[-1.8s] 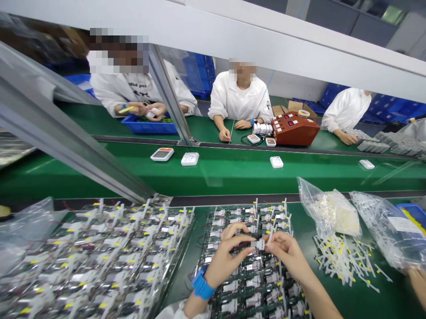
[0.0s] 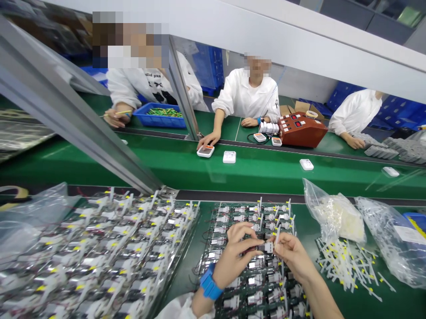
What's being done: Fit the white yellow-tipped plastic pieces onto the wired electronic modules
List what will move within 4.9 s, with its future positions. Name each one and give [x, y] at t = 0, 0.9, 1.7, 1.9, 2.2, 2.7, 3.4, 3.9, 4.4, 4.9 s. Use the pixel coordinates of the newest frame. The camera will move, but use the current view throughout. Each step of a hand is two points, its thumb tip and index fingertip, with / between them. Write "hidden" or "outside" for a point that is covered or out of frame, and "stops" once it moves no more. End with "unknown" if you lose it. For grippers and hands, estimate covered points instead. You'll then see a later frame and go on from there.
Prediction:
wired module with white head: [266, 247] [269, 237] stops
wired module with white head: hidden hidden hidden hidden hidden [247, 252] [261, 269] [262, 267] [263, 268] [266, 265]
white yellow-tipped plastic piece: hidden hidden hidden hidden hidden [324, 252] [273, 265] [271, 260] [272, 261] [276, 257]
right hand: [276, 247]/[275, 246] [283, 233]/[279, 232] [311, 245]/[307, 244] [320, 259]/[316, 258] [326, 266]/[317, 259] [325, 258]/[319, 254] [279, 272]/[273, 275] [280, 270]/[272, 272] [281, 271]/[270, 273] [282, 264]/[280, 282]

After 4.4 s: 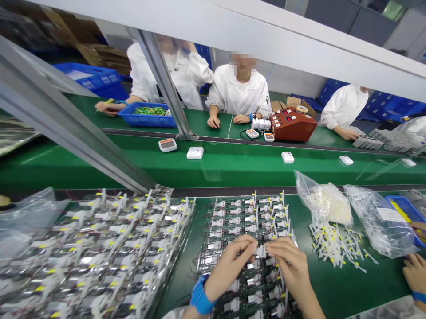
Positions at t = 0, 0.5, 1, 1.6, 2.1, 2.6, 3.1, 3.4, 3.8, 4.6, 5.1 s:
wired module with white head: [260, 253] [262, 250] [263, 252] [259, 252] [267, 245] [271, 249] [271, 249] [271, 249] [271, 249] [271, 249] hidden
white yellow-tipped plastic piece: [268, 245] [271, 242] [270, 242] [265, 242] [275, 239] [280, 247] [280, 247] [280, 247] [280, 247] [280, 247] hidden
left hand: [258, 241]/[253, 265] [258, 242]/[255, 258] [260, 245]/[256, 259] [261, 261]/[260, 248] [246, 242]/[250, 241] [249, 240]/[255, 241] [250, 241]/[256, 240] [252, 241]/[258, 237] [249, 240]/[259, 237] [245, 254]/[246, 255] [249, 257]/[244, 266]
right hand: [275, 252]/[264, 253] [276, 246]/[274, 262] [273, 248]/[275, 265] [269, 247]/[269, 260] [277, 244]/[273, 249] [284, 250]/[281, 258] [287, 253]/[284, 260] [288, 254]/[284, 261] [288, 254]/[285, 261] [303, 260]/[298, 263] [320, 254]/[315, 247]

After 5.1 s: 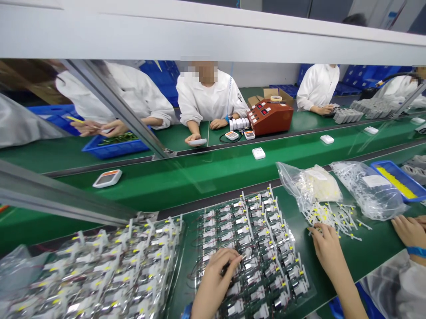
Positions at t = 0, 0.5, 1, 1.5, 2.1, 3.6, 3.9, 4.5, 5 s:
wired module with white head: [234, 261] [241, 257] [247, 257] [246, 263] [260, 270] [259, 273] [259, 272] [257, 270] [258, 267]
white yellow-tipped plastic piece: hidden hidden hidden [303, 225] [277, 238] [255, 253] [253, 256] [253, 254] [252, 253]
left hand: [240, 258]/[238, 267] [231, 263]/[232, 277] [239, 268]/[243, 278] [241, 283]/[240, 286] [255, 292]/[255, 290] [258, 274]/[263, 293] [257, 273]/[255, 294] [256, 272]/[252, 292] [256, 269]/[253, 287]
right hand: [315, 234]/[310, 230] [311, 229]/[310, 230] [307, 229]/[304, 230] [304, 231]/[301, 232] [273, 241]/[276, 238] [256, 258]/[250, 249] stops

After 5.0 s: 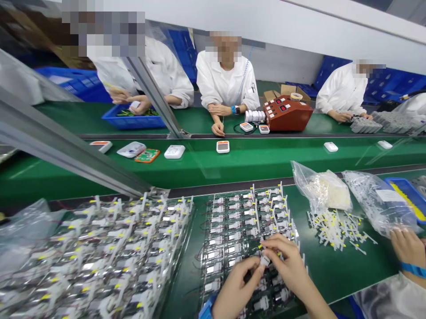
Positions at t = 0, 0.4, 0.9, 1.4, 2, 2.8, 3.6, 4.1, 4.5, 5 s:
wired module with white head: [264, 261] [263, 260] [266, 265] [273, 252] [273, 252] [273, 252] [273, 252] [273, 252] [273, 252] hidden
white yellow-tipped plastic piece: [262, 246] [265, 244] [268, 249] [281, 247] [282, 248] [282, 248] [282, 248] [282, 248] [282, 248] hidden
wired module with white head: hidden hidden hidden hidden hidden hidden hidden [254, 247] [254, 246] [261, 258]
white yellow-tipped plastic piece: hidden hidden hidden hidden hidden hidden hidden [336, 238] [336, 238] [301, 256]
left hand: [265, 263]/[259, 279] [264, 261]/[258, 278] [267, 265]/[263, 282] [253, 250]/[257, 248] [252, 245]/[256, 244] [252, 256]/[254, 240] [247, 255]/[253, 245] [250, 247]/[254, 248] [250, 248]/[254, 250] [255, 261]/[261, 255]
right hand: [265, 249]/[259, 245] [270, 250]/[272, 265] [273, 255]/[279, 271] [285, 248]/[285, 260] [291, 250]/[291, 263] [300, 248]/[300, 258] [333, 239]/[334, 236] [332, 240]/[332, 236] [332, 240]/[332, 238] [308, 260]/[303, 258]

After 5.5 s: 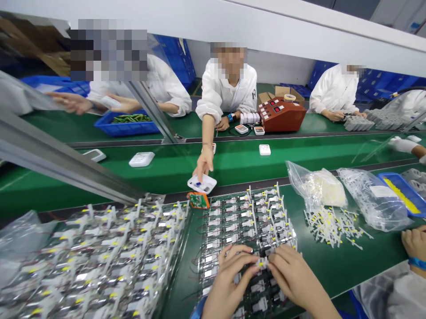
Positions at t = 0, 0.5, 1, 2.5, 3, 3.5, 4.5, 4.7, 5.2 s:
wired module with white head: [258, 264] [258, 260] [268, 251] hidden hidden hidden hidden hidden hidden
white yellow-tipped plastic piece: [264, 261] [265, 251] [275, 245] hidden hidden hidden hidden hidden hidden
white plastic device casing: [202, 183] [202, 183] [202, 183] [212, 182] [214, 181] [226, 190] [266, 252] [266, 248] [266, 246]
orange cover with green circuit board: [198, 200] [198, 200] [198, 200] [205, 198] [204, 199] [220, 205] [252, 272] [252, 270] [252, 264]
left hand: [257, 265]/[259, 264] [256, 261]/[259, 259] [245, 249]/[249, 247] [209, 188]/[206, 183] [217, 181]/[216, 175] [229, 201]/[228, 175] [245, 272]/[257, 235] [247, 270]/[257, 234] [249, 266]/[257, 231]
right hand: [271, 265]/[267, 270] [267, 259]/[268, 270] [273, 251]/[273, 261] unknown

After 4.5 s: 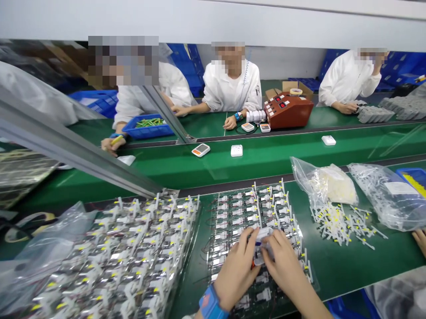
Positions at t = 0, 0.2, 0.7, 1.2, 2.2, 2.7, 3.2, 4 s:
white plastic device casing: [262, 243] [262, 241] [263, 241] [263, 244] [262, 239] [261, 236] stops
left hand: [249, 263]/[261, 229] [251, 261]/[261, 228] [253, 258]/[261, 225] [251, 257]/[262, 225] [254, 252]/[260, 222] [254, 248]/[258, 224] stops
right hand: [268, 247]/[263, 248] [268, 244]/[264, 247] [270, 243]/[265, 245] [268, 237]/[266, 241] [272, 246]/[267, 247] [267, 244]/[264, 240] stops

